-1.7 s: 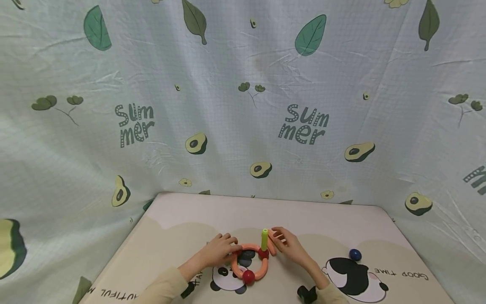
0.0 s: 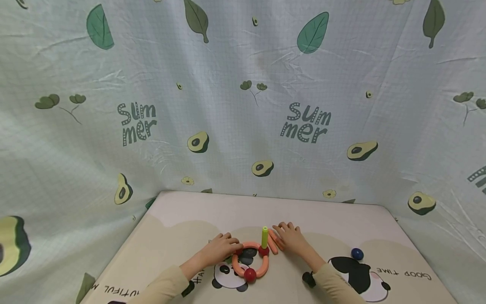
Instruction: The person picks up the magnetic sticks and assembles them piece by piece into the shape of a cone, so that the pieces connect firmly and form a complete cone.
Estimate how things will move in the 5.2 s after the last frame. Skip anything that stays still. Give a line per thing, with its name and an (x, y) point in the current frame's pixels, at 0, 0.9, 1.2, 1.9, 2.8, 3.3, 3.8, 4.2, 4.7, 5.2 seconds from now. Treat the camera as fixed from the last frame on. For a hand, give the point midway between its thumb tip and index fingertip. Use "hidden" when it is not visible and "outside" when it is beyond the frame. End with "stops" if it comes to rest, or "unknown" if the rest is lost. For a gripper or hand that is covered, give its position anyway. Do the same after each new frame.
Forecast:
lime green magnetic stick: (264, 237) (264, 237) (264, 237) (264, 237) (261, 235) (260, 235) (261, 231) (260, 227) stops
orange magnetic stick: (276, 239) (273, 235) (273, 235) (273, 235) (277, 237) (279, 235) (281, 238) (276, 239) (269, 241) (264, 245)
right hand: (271, 232) (269, 237) (270, 236) (272, 236) (276, 238) (277, 236) (276, 236) (270, 237) (263, 238) (258, 242)

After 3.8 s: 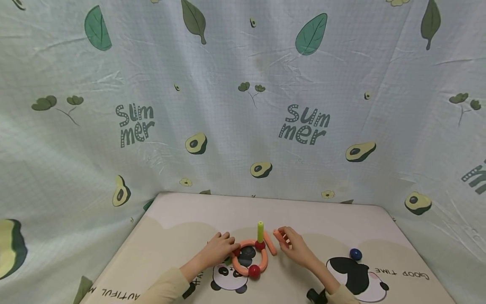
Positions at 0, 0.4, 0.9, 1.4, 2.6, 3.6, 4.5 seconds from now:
lime green magnetic stick: (260, 232) (259, 228) (259, 228) (259, 228) (259, 228) (259, 228) (251, 225)
orange magnetic stick: (280, 239) (275, 241) (269, 243) (263, 247) (259, 253) (259, 253) (260, 249)
right hand: (275, 238) (269, 239) (262, 240) (257, 243) (253, 251) (253, 260) (259, 255)

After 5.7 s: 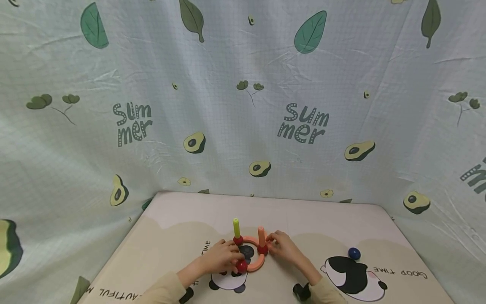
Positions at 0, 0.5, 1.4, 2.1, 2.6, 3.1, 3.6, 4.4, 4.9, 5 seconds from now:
orange magnetic stick: hidden (269, 244) (271, 239) (277, 246) (276, 246) (278, 252) (279, 253) (280, 251) (272, 250) (271, 248)
right hand: (264, 243) (264, 240) (270, 246) (276, 245) (275, 247) (275, 250) (279, 254) (272, 248) (267, 246) (266, 245)

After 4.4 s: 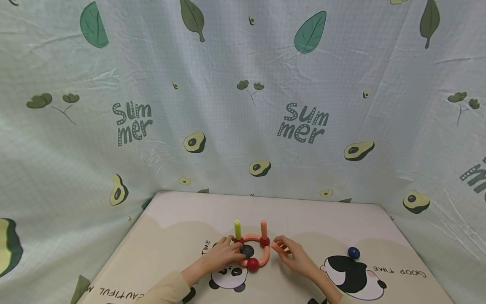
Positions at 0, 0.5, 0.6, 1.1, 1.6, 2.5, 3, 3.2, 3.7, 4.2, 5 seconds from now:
orange magnetic stick: (279, 251) (272, 249) (271, 247) (266, 246) (263, 247) stops
right hand: (272, 247) (267, 245) (266, 245) (261, 241) (259, 240) (256, 243) (264, 244) (269, 241) (285, 239) (305, 239) (337, 241)

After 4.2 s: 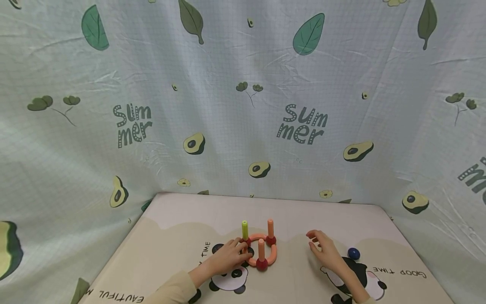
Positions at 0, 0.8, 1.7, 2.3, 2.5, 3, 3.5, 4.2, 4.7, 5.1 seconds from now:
blue magnetic ball: (353, 253) (353, 253) (353, 253) (352, 252) (351, 252) (350, 252) (343, 252) (326, 248) (315, 245) (306, 240)
left hand: (245, 260) (243, 258) (242, 255) (240, 251) (240, 250) (239, 243) (239, 235) (241, 227) stops
right hand: (305, 240) (337, 242) (344, 251) (345, 254) (345, 255) (344, 255) (337, 254) (320, 247) (310, 245) (301, 242)

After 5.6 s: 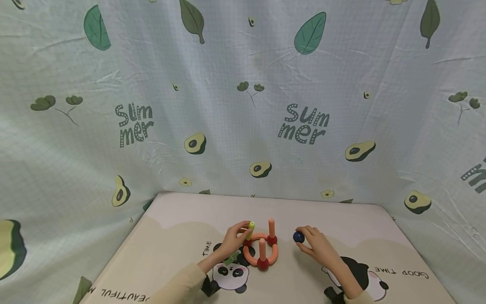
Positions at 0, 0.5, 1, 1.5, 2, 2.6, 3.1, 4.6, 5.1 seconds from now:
blue magnetic ball: (298, 236) (288, 230) (277, 226) (266, 222) (263, 221) stops
right hand: (293, 237) (282, 231) (271, 227) (263, 223) (259, 222) (259, 224) (260, 222) (269, 224) (269, 226)

